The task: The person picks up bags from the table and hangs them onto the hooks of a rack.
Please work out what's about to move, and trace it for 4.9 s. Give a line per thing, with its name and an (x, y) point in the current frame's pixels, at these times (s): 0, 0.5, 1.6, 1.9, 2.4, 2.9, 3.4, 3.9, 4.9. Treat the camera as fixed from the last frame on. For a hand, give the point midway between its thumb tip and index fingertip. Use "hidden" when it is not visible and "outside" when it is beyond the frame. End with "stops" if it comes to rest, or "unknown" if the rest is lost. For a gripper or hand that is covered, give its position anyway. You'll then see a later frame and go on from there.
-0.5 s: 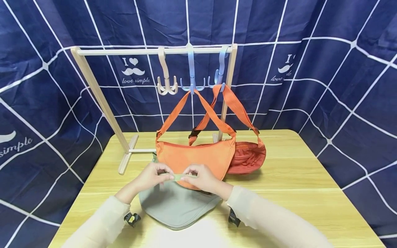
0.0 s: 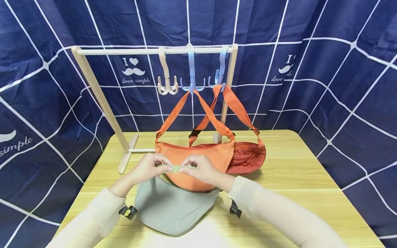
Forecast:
gray-green crescent shoulder bag: (175, 211) (170, 210) (169, 200) (169, 194) (170, 180) (171, 173) (169, 165) stops
left hand: (177, 170) (174, 158) (170, 130) (169, 121) (163, 109) (160, 97) (157, 84) (159, 78) (162, 80)
right hand: (186, 171) (183, 159) (179, 132) (179, 123) (177, 109) (176, 99) (175, 91) stops

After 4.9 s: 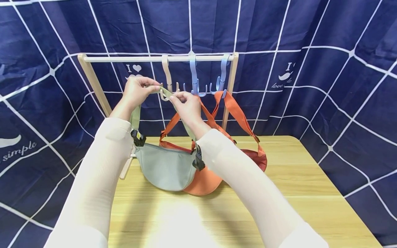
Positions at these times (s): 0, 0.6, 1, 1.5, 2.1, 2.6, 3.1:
left hand: (164, 85) (164, 92) (164, 95) (160, 98) (159, 103) (164, 111) (168, 118)
right hand: (176, 96) (177, 100) (179, 101) (184, 100) (188, 102) (191, 109) (204, 115)

